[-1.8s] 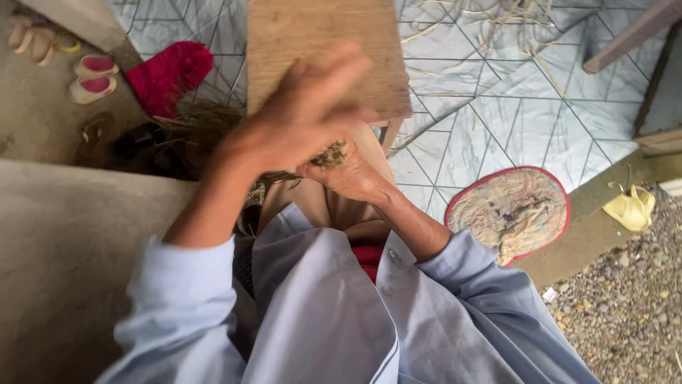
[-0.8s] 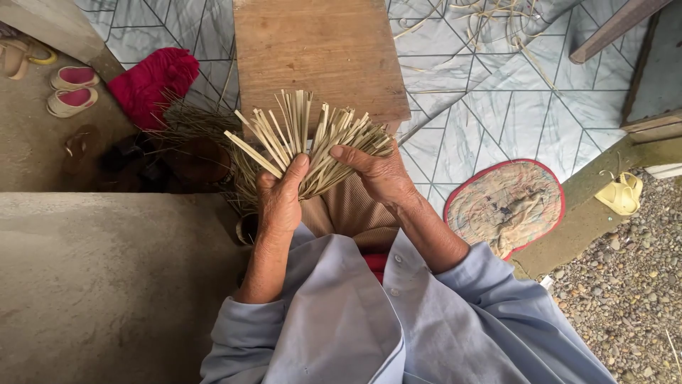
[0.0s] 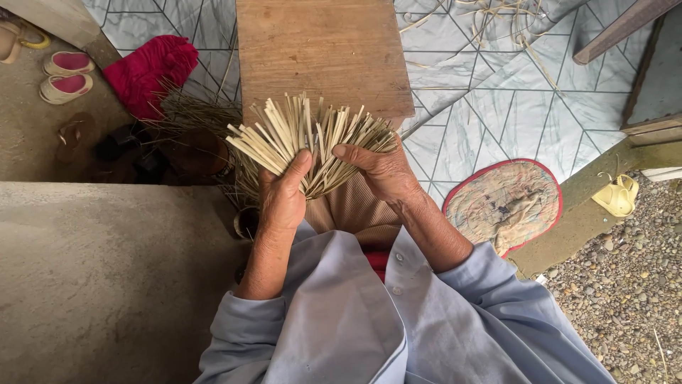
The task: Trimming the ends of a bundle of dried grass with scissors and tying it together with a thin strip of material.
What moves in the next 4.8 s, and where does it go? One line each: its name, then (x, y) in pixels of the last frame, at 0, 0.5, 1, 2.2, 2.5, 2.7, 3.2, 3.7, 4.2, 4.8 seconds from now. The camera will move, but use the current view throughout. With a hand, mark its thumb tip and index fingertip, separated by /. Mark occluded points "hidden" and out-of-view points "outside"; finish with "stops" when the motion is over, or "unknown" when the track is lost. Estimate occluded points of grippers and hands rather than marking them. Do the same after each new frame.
bundle of dried grass: (304, 155) (294, 152) (285, 147) (290, 151) (287, 151) (279, 145) (295, 148) (306, 142) (393, 161) (346, 162)
left hand: (314, 161)/(296, 139) (306, 157)/(282, 133) (303, 160)/(270, 128) (322, 178)/(292, 133) (317, 168)/(298, 141) (309, 160)/(281, 125) (313, 144)/(308, 139) (320, 183)/(264, 125) (330, 148)/(330, 149) (152, 163)/(137, 134)
right hand: (325, 148)/(340, 130) (322, 158)/(330, 146) (327, 156)/(331, 140) (331, 145)/(337, 140) (327, 146)/(334, 140) (329, 148)/(335, 140) (339, 160)/(331, 138) (287, 131)/(296, 156) (499, 110)/(501, 155) (669, 143)/(668, 192)

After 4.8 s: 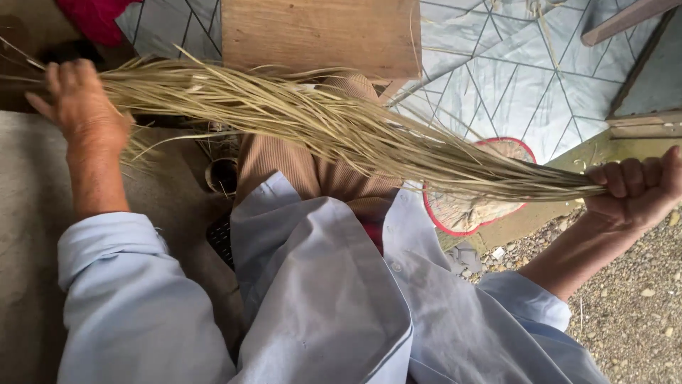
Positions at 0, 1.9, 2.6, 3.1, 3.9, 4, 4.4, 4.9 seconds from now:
bundle of dried grass: (352, 130) (451, 146) (331, 131) (326, 119) (352, 129) (351, 129) (356, 133) (353, 138)
left hand: (110, 106)/(91, 67) (358, 119)/(355, 123) (372, 141)/(370, 139) (186, 107)/(182, 64) (335, 145)/(339, 148) (319, 140)/(324, 143) (312, 121)/(312, 107) (300, 154)/(292, 140)

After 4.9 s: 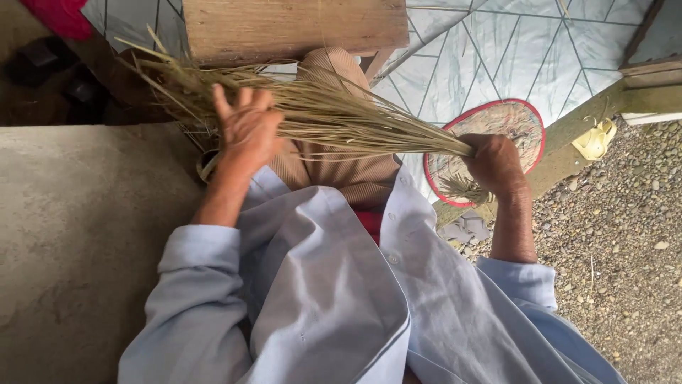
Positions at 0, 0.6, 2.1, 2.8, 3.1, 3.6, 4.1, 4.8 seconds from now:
bundle of dried grass: (341, 117) (334, 115) (348, 116) (368, 121) (371, 105) (416, 89) (357, 58) (383, 40)
left hand: (287, 138)/(276, 124) (183, 119)/(169, 96) (100, 101)/(101, 82) (196, 102)/(185, 87) (176, 115)/(125, 54) (476, 153)/(468, 110) (364, 2)/outside unknown
right hand: (462, 158)/(454, 141) (464, 155)/(462, 153) (484, 161)/(492, 163) (515, 164)/(520, 161) (513, 160)/(519, 160) (461, 142)/(463, 130) (453, 166)/(451, 170) (451, 163)/(449, 170)

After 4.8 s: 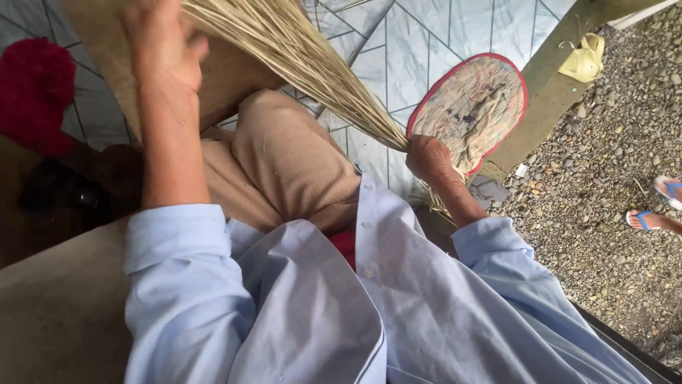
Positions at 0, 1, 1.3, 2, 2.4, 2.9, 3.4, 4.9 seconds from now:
bundle of dried grass: (298, 59) (277, 84) (265, 81) (261, 97) (265, 129) (268, 89) (298, 204) (260, 85)
right hand: (413, 148)/(415, 154) (378, 154)/(371, 145) (389, 152)/(385, 148) (405, 160)/(408, 163) (419, 151)/(407, 149) (454, 91)/(448, 95) (312, 173)/(314, 172) (386, 139)/(377, 133)

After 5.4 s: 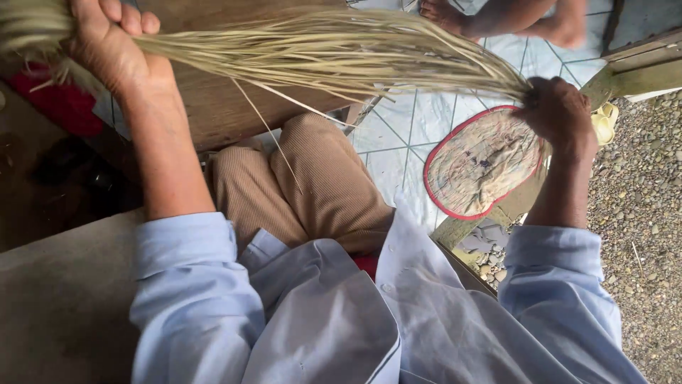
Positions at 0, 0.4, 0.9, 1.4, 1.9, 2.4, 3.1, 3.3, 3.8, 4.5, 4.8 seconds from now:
bundle of dried grass: (304, 55) (231, 49) (252, 26) (271, 21) outside outside outside outside (261, 19) (259, 19) (249, 21)
left hand: outside/(98, 0) outside outside (221, 80)/(216, 68) (289, 66)/(265, 36) (215, 88)/(186, 83) (179, 83)/(180, 72) (161, 56)/(154, 31) (267, 38)/outside (277, 45)/outside (226, 31)/(223, 15)
right hand: (518, 118)/(530, 96) (272, 108)/(258, 25) (399, 4)/(402, 2) (430, 22)/(428, 21) (366, 58)/(352, 34) (257, 107)/(247, 98) (290, 54)/(273, 42) (291, 65)/(281, 49) (259, 121)/(263, 120) (262, 108)/(260, 95) (270, 110)/(271, 103)

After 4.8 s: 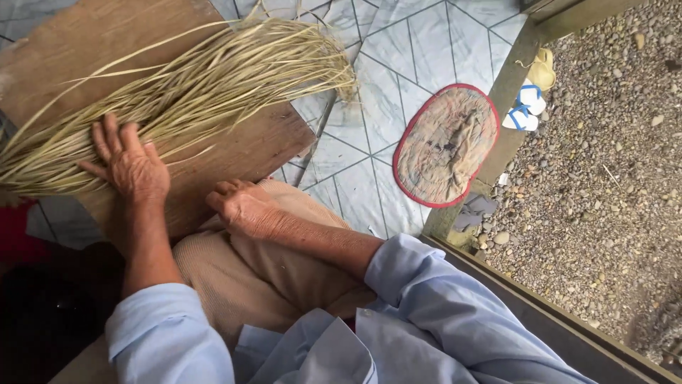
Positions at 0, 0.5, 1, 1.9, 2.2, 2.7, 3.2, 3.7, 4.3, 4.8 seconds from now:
single thin grass strip: hidden hidden hidden (289, 120) (335, 114) (267, 188) (167, 296) (141, 305) (184, 329) (216, 289)
left hand: (150, 142)/(141, 130) (205, 141)/(152, 114) (217, 157)/(167, 134) (218, 163)/(171, 140) (223, 163)/(176, 142) (279, 237)/(269, 221) (215, 283)/(212, 284) (60, 366)/(57, 381) (247, 307)/(246, 303) (191, 300)/(191, 303)
right hand: (220, 212)/(220, 204) (233, 179)/(221, 167) (256, 103)/(254, 104) (397, 89)/(395, 89) (474, 79)/(467, 74) (347, 189)/(336, 184) (247, 261)/(240, 261) (343, 190)/(337, 190) (261, 288)/(265, 294) (331, 246)/(334, 253)

